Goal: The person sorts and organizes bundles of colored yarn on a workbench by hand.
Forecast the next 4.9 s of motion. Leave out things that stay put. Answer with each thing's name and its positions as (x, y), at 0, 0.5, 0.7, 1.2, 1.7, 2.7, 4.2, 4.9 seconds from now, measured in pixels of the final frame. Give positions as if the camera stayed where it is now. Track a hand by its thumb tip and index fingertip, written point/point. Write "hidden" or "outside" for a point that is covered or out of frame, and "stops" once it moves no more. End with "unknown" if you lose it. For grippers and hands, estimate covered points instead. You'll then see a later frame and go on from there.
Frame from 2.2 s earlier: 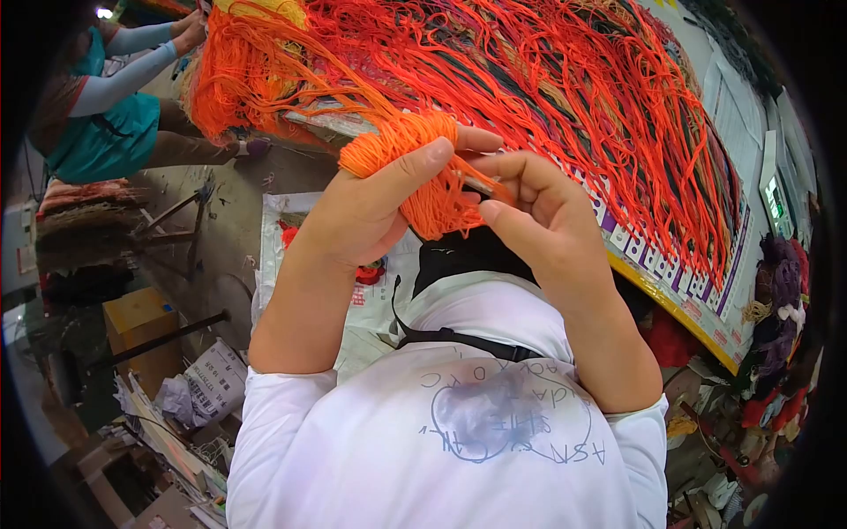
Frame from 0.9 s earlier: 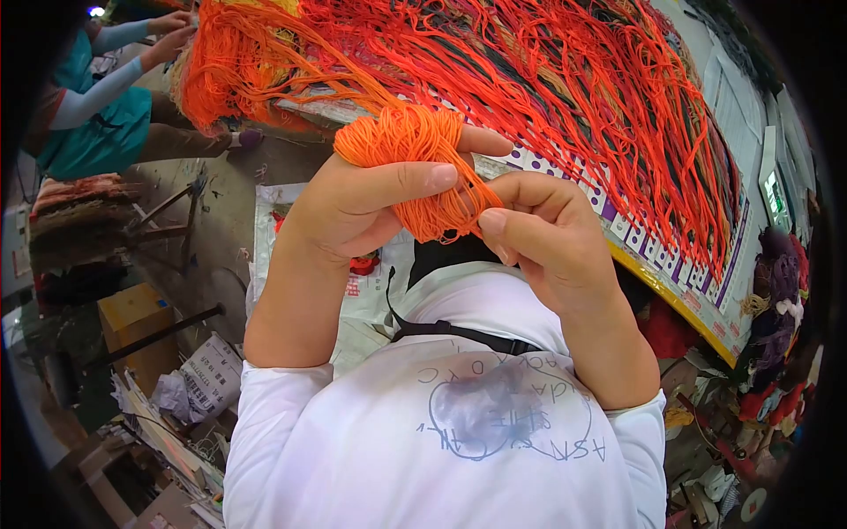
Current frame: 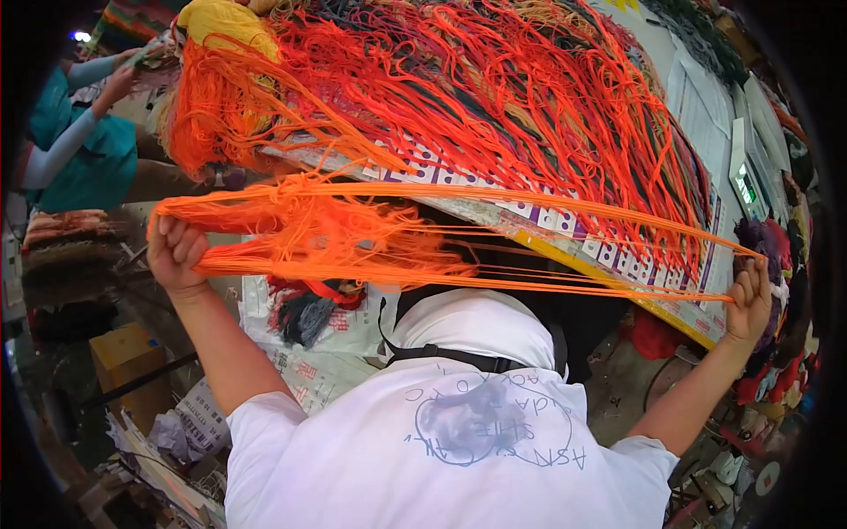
orange yarn bundle: (298, 227) (224, 231) (279, 198) (407, 165) (345, 137) (260, 140) (407, 186) (404, 184)
left hand: (155, 211)/(162, 228) (160, 201)/(174, 176) (358, 163)/(386, 153) (449, 179)/(450, 187) (374, 137)/(375, 138) (234, 69)/(230, 76) (458, 207)/(470, 180) (460, 208)/(477, 180)
right hand: (765, 266)/(759, 256) (809, 306)/(808, 284) (597, 172)/(586, 166) (464, 180)/(465, 175) (476, 192)/(478, 180) (476, 182)/(480, 172) (486, 240)/(453, 247) (471, 251)/(447, 249)

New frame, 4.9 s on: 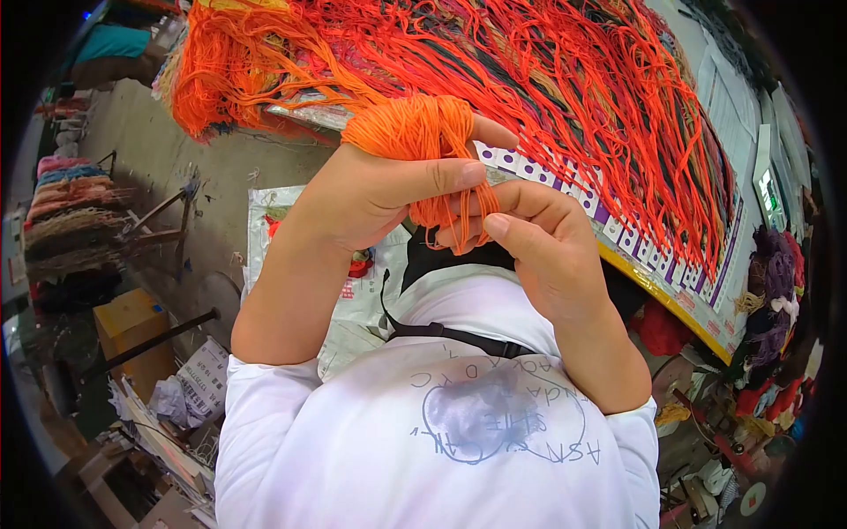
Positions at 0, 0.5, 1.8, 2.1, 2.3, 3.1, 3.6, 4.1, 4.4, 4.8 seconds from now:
orange yarn bundle: (417, 138) (412, 134) (231, 167) (438, 149) (440, 150) (453, 132) (337, 92) (434, 107) (379, 81) (245, 75)
left hand: (481, 167)/(501, 140) (487, 161)/(500, 131) (289, 116)/(313, 104) (485, 165)/(481, 174) (478, 165)/(485, 160) (492, 152)/(488, 160) (360, 75)/(364, 76) (475, 137)/(473, 121) (421, 92)/(410, 87) (257, 17)/(265, 10)
right hand: (490, 219)/(463, 215) (457, 231)/(460, 212) (723, 206)/(715, 190) (507, 154)/(507, 157) (507, 154)/(509, 155) (504, 165)/(504, 161) (506, 170)/(510, 161) (508, 148)/(517, 141) (513, 160)/(519, 148) (508, 155)/(515, 150)

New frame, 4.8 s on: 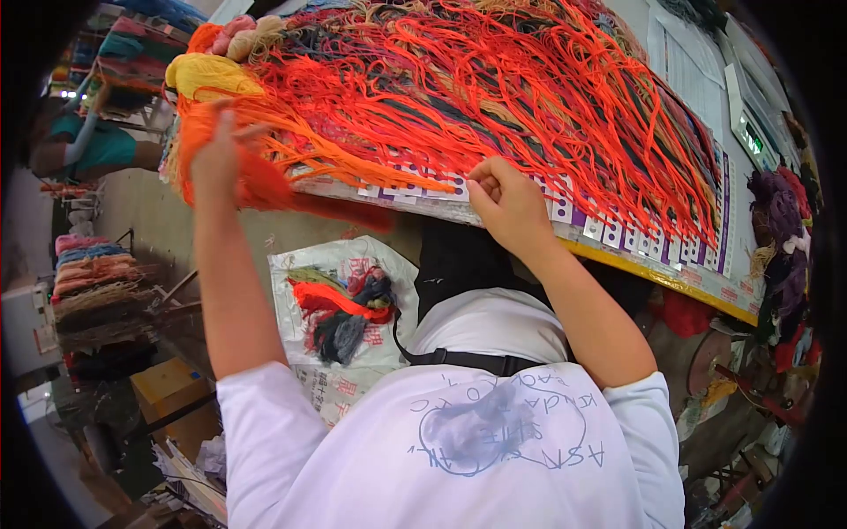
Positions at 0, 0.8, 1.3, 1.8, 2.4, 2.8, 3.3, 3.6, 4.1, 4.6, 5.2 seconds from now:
orange yarn bundle: (238, 165) (399, 196) (398, 195) (391, 199) (389, 194) (384, 196) (383, 196) (381, 193) (335, 223) (264, 246) (432, 177)
left hand: (235, 114)/(240, 105) (443, 211)/(452, 156) (438, 215)/(453, 158) (446, 227)/(456, 174) (445, 213)/(447, 160) (443, 217)/(437, 152) (438, 234)/(435, 146) (442, 227)/(435, 138) (223, 211)/(228, 235) (208, 202)/(227, 181) (473, 193)/(471, 196)
right hand: (471, 189)/(478, 182) (480, 220)/(466, 233) (484, 232)/(465, 234) (458, 239)/(460, 223) (467, 223)/(467, 217) (458, 238)/(461, 240) (458, 238)/(458, 235) (462, 218)/(464, 216) (752, 217)/(746, 216) (808, 247)/(802, 222) (489, 187)/(492, 186)

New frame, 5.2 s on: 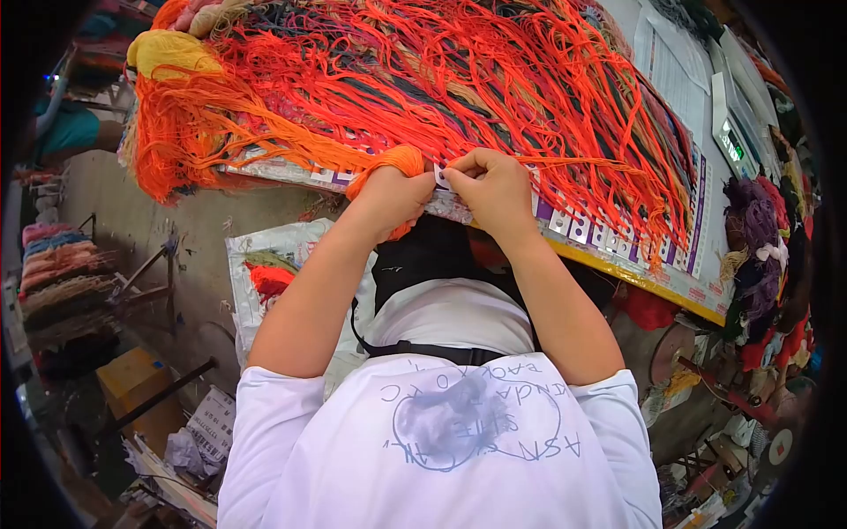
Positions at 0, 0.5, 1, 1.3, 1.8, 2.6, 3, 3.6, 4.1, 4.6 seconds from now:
orange yarn bundle: (390, 163) (379, 156) (326, 148) (386, 150) (185, 149) (366, 181) (361, 183) (349, 181) (348, 184) (341, 188)
left hand: (433, 181)/(432, 184) (420, 165)/(418, 168) (330, 136)/(343, 123) (429, 169)/(421, 162) (166, 95)/(165, 92) (397, 168)/(434, 153) (412, 191)/(432, 157) (385, 178)/(421, 169) (389, 175)/(433, 170) (391, 217)/(409, 152)
right hand: (451, 175)/(454, 173) (455, 190)/(457, 178) (460, 176)/(464, 174) (459, 172)/(462, 161) (461, 179)/(466, 168) (447, 203)/(432, 207) (438, 225)/(417, 227) (442, 223)/(422, 219) (396, 235)/(404, 226) (403, 232)/(405, 235)

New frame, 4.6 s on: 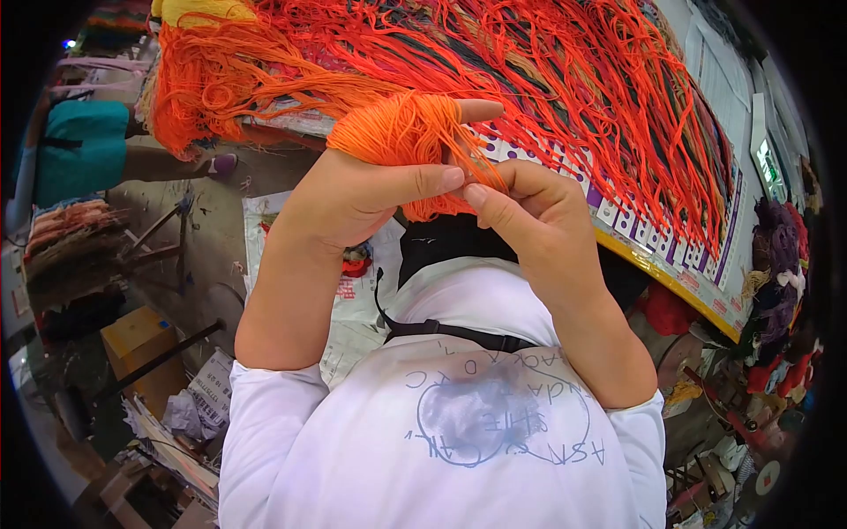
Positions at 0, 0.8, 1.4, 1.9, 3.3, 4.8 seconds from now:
orange yarn bundle: (404, 138) (331, 163) (259, 157) (457, 131) (471, 110) (396, 162)
left hand: (468, 176)/(484, 109) (151, 160)/(148, 180) (312, 92)/(348, 73) (507, 152)/(508, 150) (510, 139)/(507, 130) (404, 104)/(456, 81)
right hand: (470, 196)/(470, 200) (774, 291)/(773, 289) (729, 177)/(706, 156) (524, 155)/(528, 154) (539, 147)/(538, 142) (485, 224)/(490, 197)

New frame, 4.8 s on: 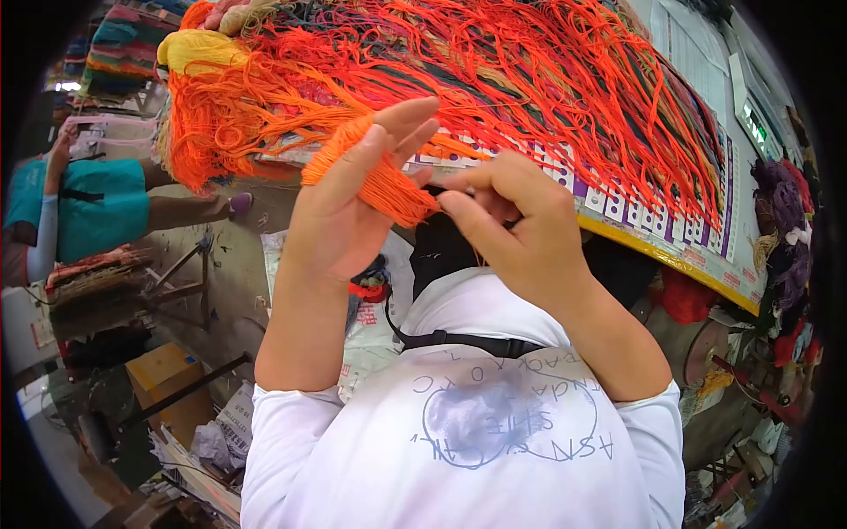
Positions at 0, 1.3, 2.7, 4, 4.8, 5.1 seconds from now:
orange yarn bundle: (373, 172) (370, 156) (356, 154) (362, 150) (360, 148) (353, 146)
left hand: (369, 124)/(415, 99) (436, 174)/(424, 99) (421, 184)/(422, 101) (433, 176)/(427, 111) (433, 163)/(429, 102) (419, 189)/(430, 116)
right hand: (457, 216)/(459, 192) (479, 180)/(468, 181) (484, 180)/(462, 157) (446, 197)/(452, 202) (439, 202)/(441, 196) (462, 185)/(468, 183)

